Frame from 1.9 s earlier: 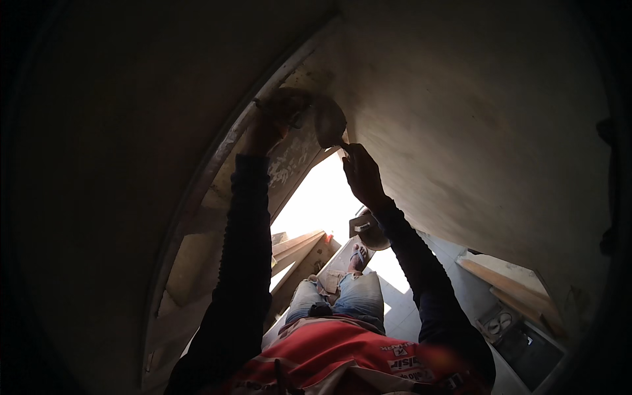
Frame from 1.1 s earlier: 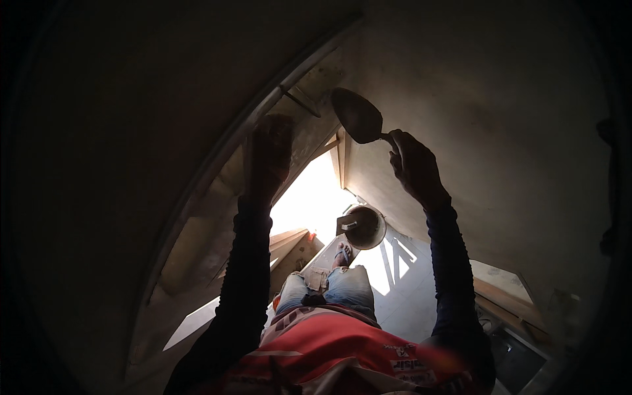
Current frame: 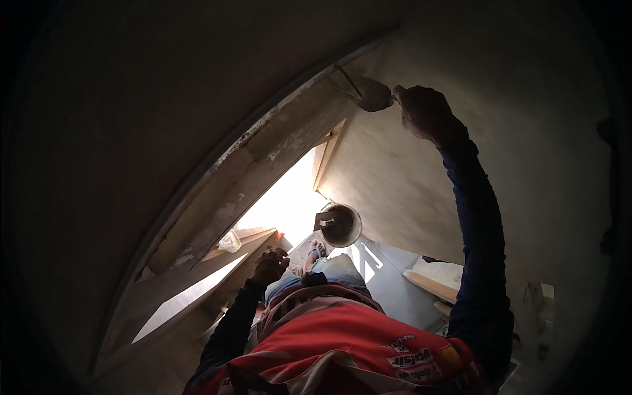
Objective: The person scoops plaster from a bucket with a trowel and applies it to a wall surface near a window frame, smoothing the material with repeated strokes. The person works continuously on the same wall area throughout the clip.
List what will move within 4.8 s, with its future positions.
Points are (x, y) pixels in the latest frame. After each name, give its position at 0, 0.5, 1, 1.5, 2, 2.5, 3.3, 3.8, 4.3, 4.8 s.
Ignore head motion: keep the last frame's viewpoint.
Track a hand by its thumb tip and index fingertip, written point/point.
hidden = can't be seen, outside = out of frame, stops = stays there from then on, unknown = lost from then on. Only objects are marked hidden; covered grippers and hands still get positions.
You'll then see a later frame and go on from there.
pointed metal trowel: (374, 95) (379, 93) (379, 91) (382, 93) (374, 98) (350, 113) (328, 108) stops
left hand: (288, 260)/(284, 255) (286, 261)/(282, 256) (284, 262)/(281, 256) (279, 262)/(275, 257) (275, 264)/(271, 258) (264, 272)/(260, 268) (252, 274)/(248, 270) stops
right hand: (407, 109)/(403, 96) (410, 108)/(408, 98) (411, 105)/(407, 93) (412, 109)/(409, 98) (403, 111)/(402, 101) (345, 146)/(356, 142) (310, 146)/(320, 141) stops

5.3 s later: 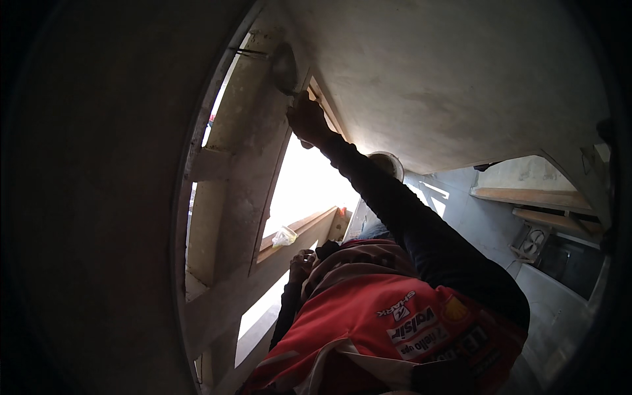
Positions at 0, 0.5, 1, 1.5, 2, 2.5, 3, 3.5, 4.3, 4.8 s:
pointed metal trowel: (285, 73) (288, 72) (321, 54) (301, 32) (292, 27) (298, 24) (393, 158) (390, 191) (380, 188) (380, 188)
left hand: (313, 255)/(311, 253) (314, 254)/(310, 251) (320, 249)/(317, 246) (328, 242)/(326, 240) (329, 246)/(327, 245) (320, 240)/(317, 236) (218, 223)/(202, 213) (188, 226)/(180, 216) (149, 237)/(144, 242) (301, 246)/(300, 245)
right hand: (288, 109)/(298, 102) (290, 112)/(294, 114) (345, 81)/(347, 68) (329, 26)/(322, 19) (312, 17)/(309, 11) (327, 23)/(325, 15) (401, 172)/(405, 169) (386, 204)/(390, 205) (377, 219)/(381, 221) (366, 231)/(369, 231)

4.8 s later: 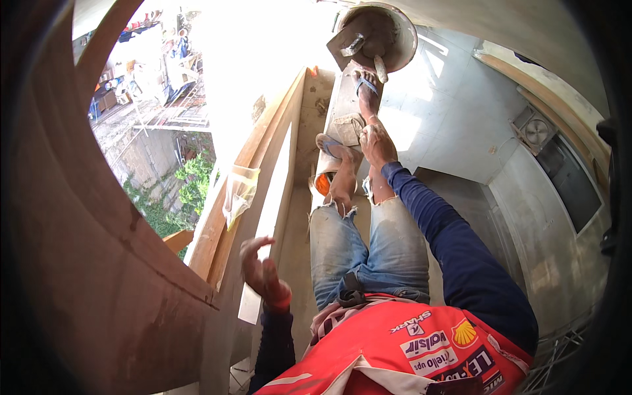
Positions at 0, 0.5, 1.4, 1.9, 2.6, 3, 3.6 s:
small orange bucket: (324, 184) (326, 185) (311, 178) (315, 138) (322, 197) (315, 289) (285, 274)
small dark hand float: hidden hidden hidden (316, 139) (325, 140) (325, 156) (323, 229)
left hand: (268, 262)/(265, 244) (324, 185)/(312, 174) (318, 205)/(318, 208) (304, 162)/(309, 165) (330, 213)/(333, 194) (332, 276)/(338, 248) (284, 257)/(291, 236)
right hand: (363, 135)/(367, 133) (372, 151)/(375, 148) (363, 155)/(366, 153) (353, 150)/(356, 146) (320, 157)/(320, 133) (329, 194)/(326, 174) (339, 245)/(323, 196)

